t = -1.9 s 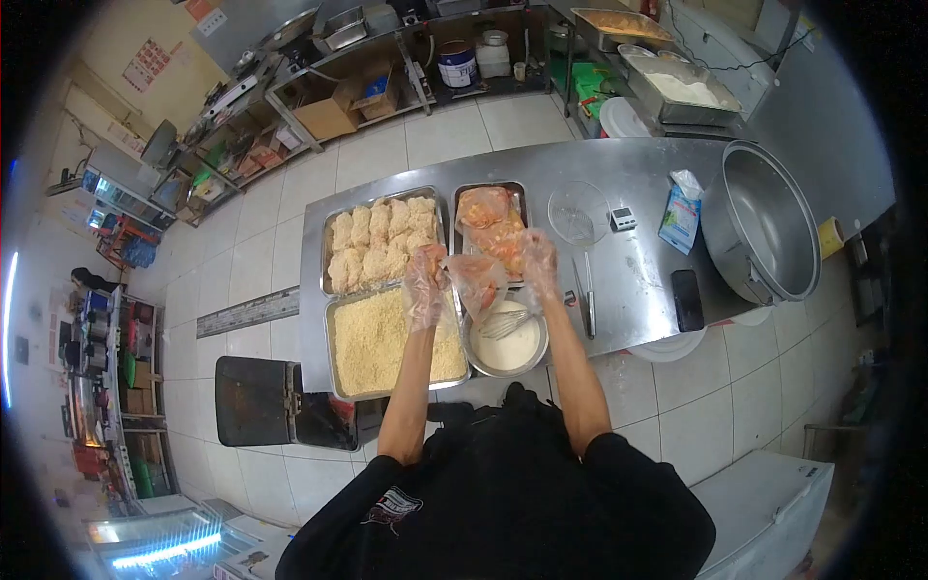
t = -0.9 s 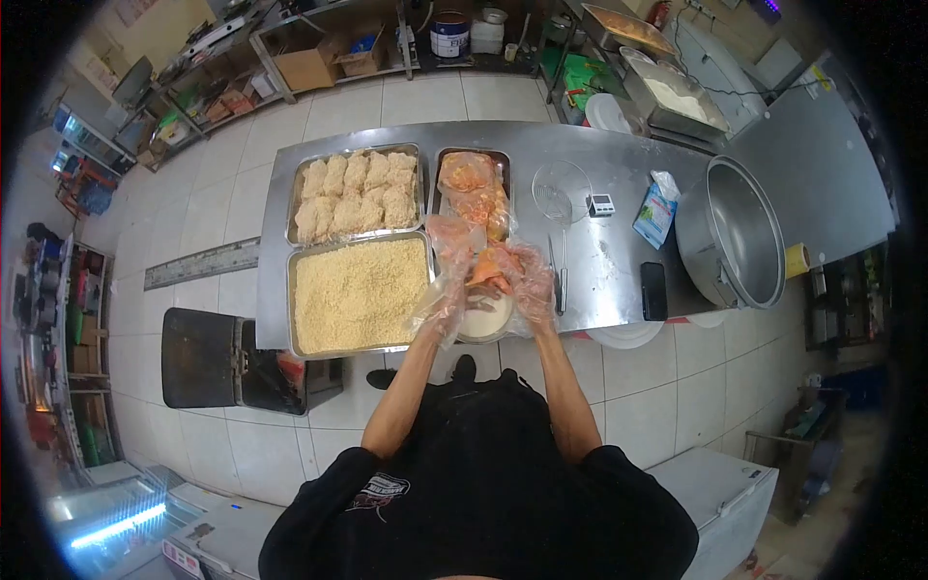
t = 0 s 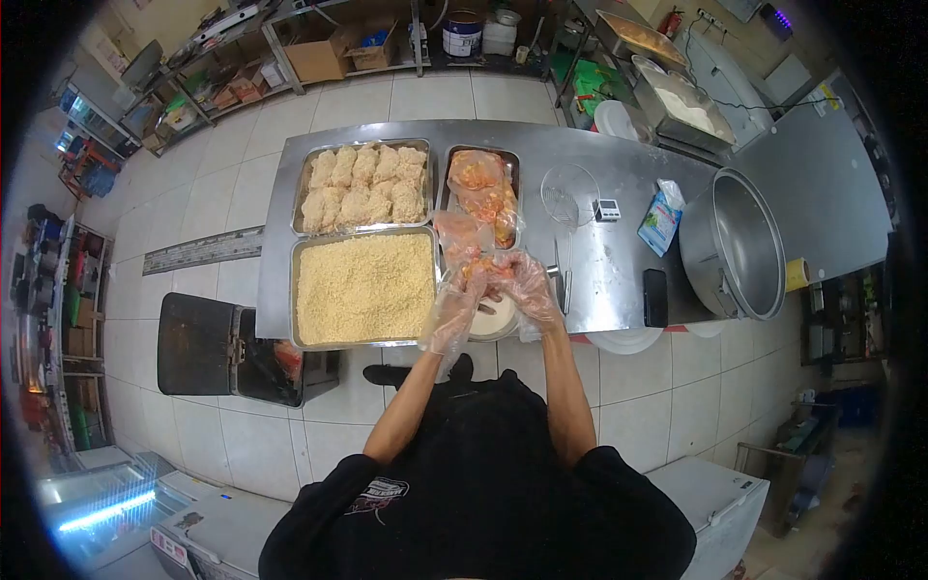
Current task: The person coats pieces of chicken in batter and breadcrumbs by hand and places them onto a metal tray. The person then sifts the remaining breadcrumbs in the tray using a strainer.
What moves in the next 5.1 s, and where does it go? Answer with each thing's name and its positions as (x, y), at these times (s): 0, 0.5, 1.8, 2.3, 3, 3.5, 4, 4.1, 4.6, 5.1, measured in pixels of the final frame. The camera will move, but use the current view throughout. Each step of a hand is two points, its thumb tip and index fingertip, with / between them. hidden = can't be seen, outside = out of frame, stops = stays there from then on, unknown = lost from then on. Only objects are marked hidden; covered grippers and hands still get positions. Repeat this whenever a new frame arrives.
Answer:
chicken piece: (492, 273) (482, 272) (486, 301) (486, 307) (501, 315) (500, 288) (463, 274) (448, 268) (356, 282) (357, 286)
left hand: (489, 274)/(492, 262) (478, 271)/(479, 255) (478, 288)/(473, 283) (467, 309)/(464, 303) (376, 318)/(377, 312) (334, 284)/(342, 271) (334, 302)/(347, 291) (319, 301)/(332, 290) (320, 312)/(331, 308) (345, 304)/(345, 297)
right hand: (494, 280)/(498, 269) (477, 268)/(483, 262) (505, 279)/(506, 274) (491, 304)/(500, 305) (488, 317)/(494, 317) (486, 289)/(497, 289) (454, 275)/(465, 278) (436, 272)/(447, 274) (384, 318)/(388, 304) (362, 293)/(371, 284)

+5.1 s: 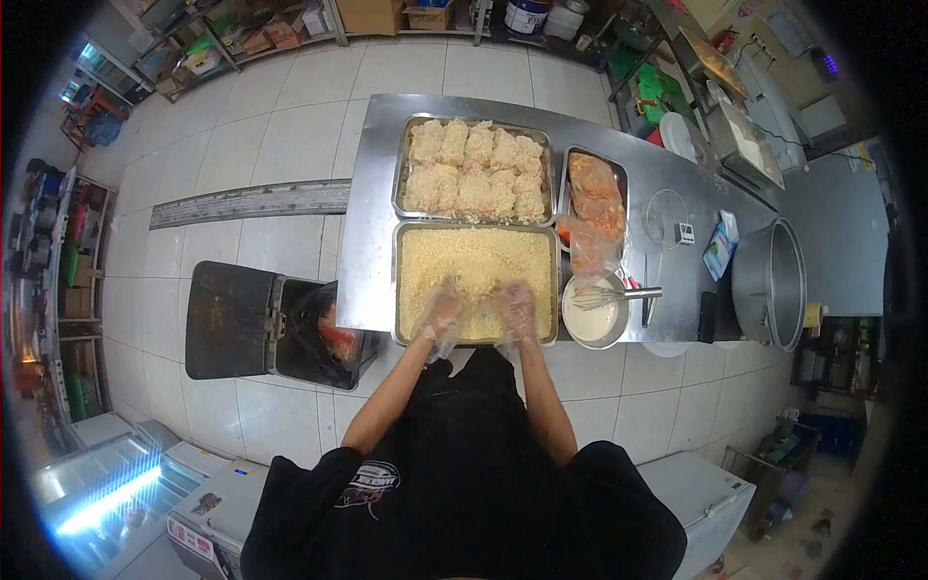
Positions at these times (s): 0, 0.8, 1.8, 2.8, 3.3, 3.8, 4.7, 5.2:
chicken piece: (478, 283) (492, 274) (487, 288) (485, 291) (490, 274) (492, 274) (496, 276) (500, 272)
left hand: (451, 297)/(450, 289) (432, 306)/(433, 285) (452, 290)/(464, 276) (460, 308)/(459, 299) (466, 298)/(471, 266) (447, 313)/(441, 287) (511, 293)/(509, 264) (511, 291)/(513, 263)
right hand: (495, 295)/(503, 286) (510, 304)/(513, 294) (489, 282)/(497, 266) (504, 299)/(509, 289) (495, 273)/(504, 262) (501, 310)/(510, 295) (529, 295)/(535, 289) (534, 274)/(542, 270)

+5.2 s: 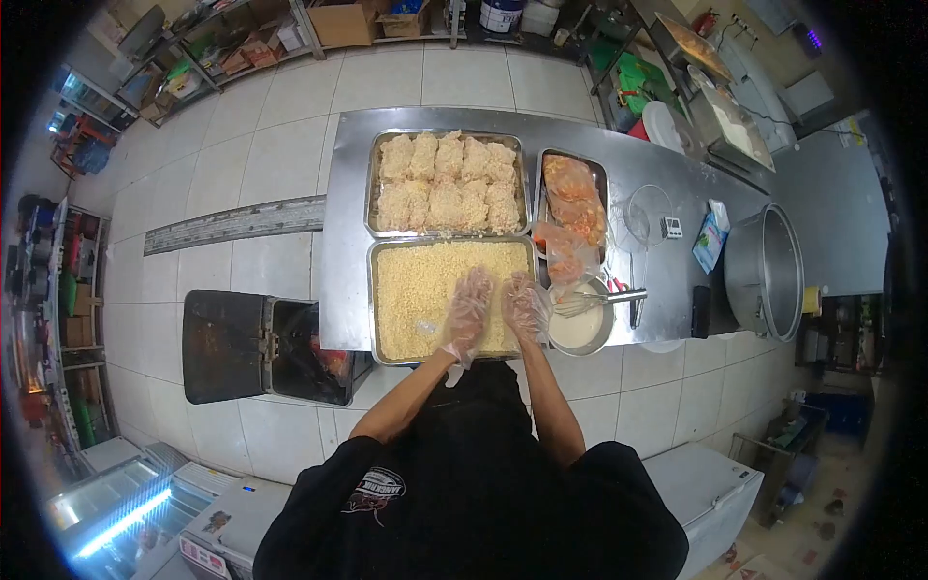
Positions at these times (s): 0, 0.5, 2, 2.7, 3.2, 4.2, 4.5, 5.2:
chicken piece: (476, 286) (460, 289) (474, 290) (484, 294) (509, 202) (515, 155) stops
left hand: (485, 306)/(486, 278) (465, 304)/(471, 278) (428, 325)/(432, 308) (414, 318)/(417, 295) (391, 309)/(388, 277) (496, 204)/(503, 187) (516, 147)/(517, 137) (531, 155)/(531, 138)
right hand: (509, 287)/(517, 281) (506, 284)/(513, 282) (466, 313)/(460, 315) (476, 295)/(488, 286) (507, 199)/(511, 201) (608, 285)/(613, 277) (588, 294)/(594, 281) (607, 297)/(609, 286)

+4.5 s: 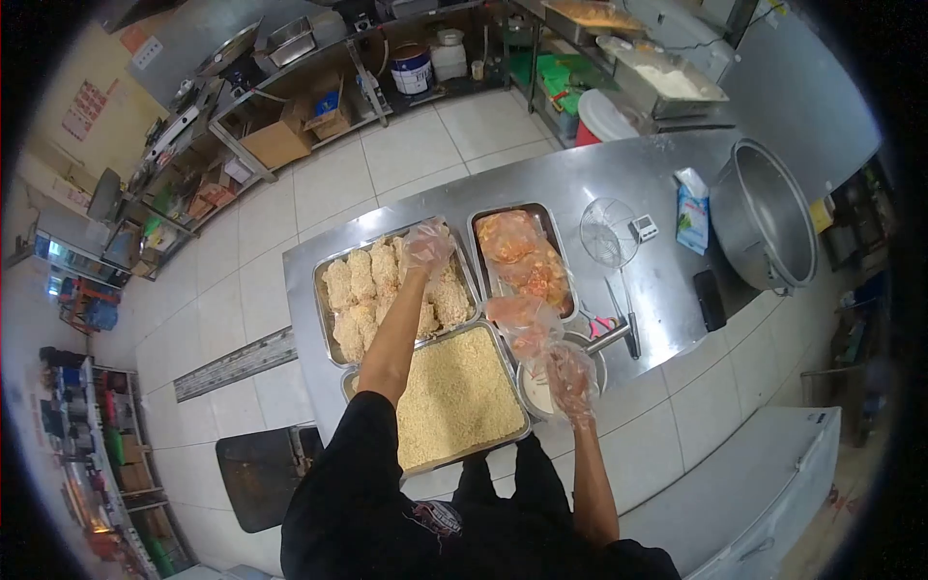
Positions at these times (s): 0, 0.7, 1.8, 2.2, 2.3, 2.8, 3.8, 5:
chicken piece: hidden hidden (538, 397) (576, 404) (586, 398) (590, 392) (584, 399) (435, 402)
left hand: (437, 231)/(435, 219) (454, 234)/(447, 216) (543, 421)/(545, 398) (596, 427)/(590, 402) (603, 422)/(594, 400) (589, 399)/(579, 380) (470, 459)/(453, 446) (394, 443)/(386, 423)
right hand: (553, 364)/(555, 347) (574, 360)/(573, 347) (550, 408)/(561, 400) (592, 393)/(592, 374) (604, 383)/(603, 367) (597, 404)/(594, 390) (582, 402)/(592, 396) (483, 402)/(483, 391)

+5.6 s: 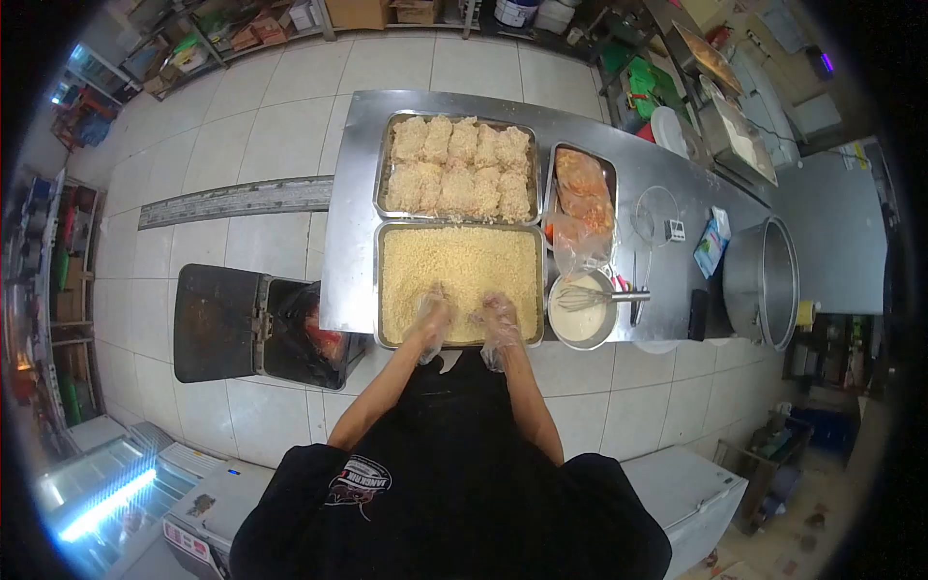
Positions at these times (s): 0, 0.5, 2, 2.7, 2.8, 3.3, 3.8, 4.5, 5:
chicken piece: (478, 277) (486, 274) (471, 277) (461, 282) (485, 288) (461, 276) (446, 288) (475, 285) (512, 262)
left hand: (440, 306)/(438, 292) (441, 300)/(433, 274) (426, 307)/(417, 283) (481, 308)/(477, 276) (491, 308)/(496, 279) (438, 302)/(430, 276) (463, 305)/(452, 276) (435, 307)/(414, 271) (374, 314)/(347, 278)
right hand: (480, 311)/(483, 301) (475, 286)/(494, 263) (498, 298)/(507, 277) (510, 305)/(514, 296) (516, 301)/(519, 293) (477, 317)/(481, 303) (493, 304)/(494, 296) (463, 290)/(476, 291) (502, 250)/(503, 253)

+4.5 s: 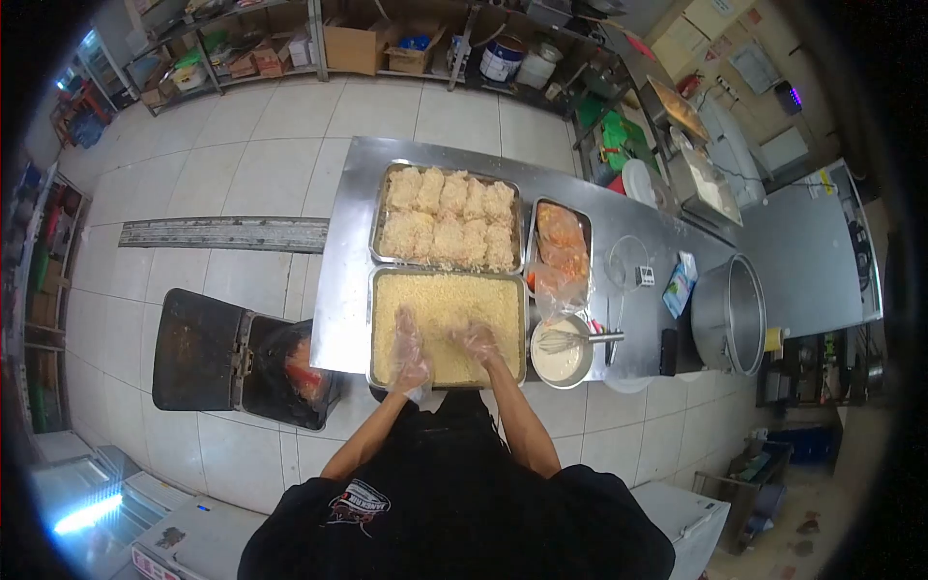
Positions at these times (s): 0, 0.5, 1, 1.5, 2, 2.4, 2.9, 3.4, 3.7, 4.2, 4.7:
clear plastic bag of raw chicken: (557, 289) (557, 289) (557, 289) (555, 282) (553, 271) (547, 260) (570, 267) (554, 269) stops
chicken piece: (461, 329) (499, 307) (496, 238) (500, 247) stops
left hand: (430, 347)/(412, 313) (374, 351)/(353, 314) (341, 361)/(312, 323) (422, 337)/(401, 299) (488, 383)/(465, 357) (561, 379)/(539, 347) (570, 267)/(569, 263) (595, 355)/(590, 355) (588, 361)/(579, 356) (547, 361)/(544, 350) (461, 326)/(455, 310)
right hand: (453, 333)/(464, 335) (493, 296)/(493, 298) (486, 223)/(491, 226) (558, 293)/(563, 287) (542, 268)/(545, 259) (550, 270)/(553, 261) (613, 268)/(615, 258) (611, 356)/(608, 349) (595, 355)/(598, 353) (580, 366)/(578, 363) (606, 355)/(604, 349)

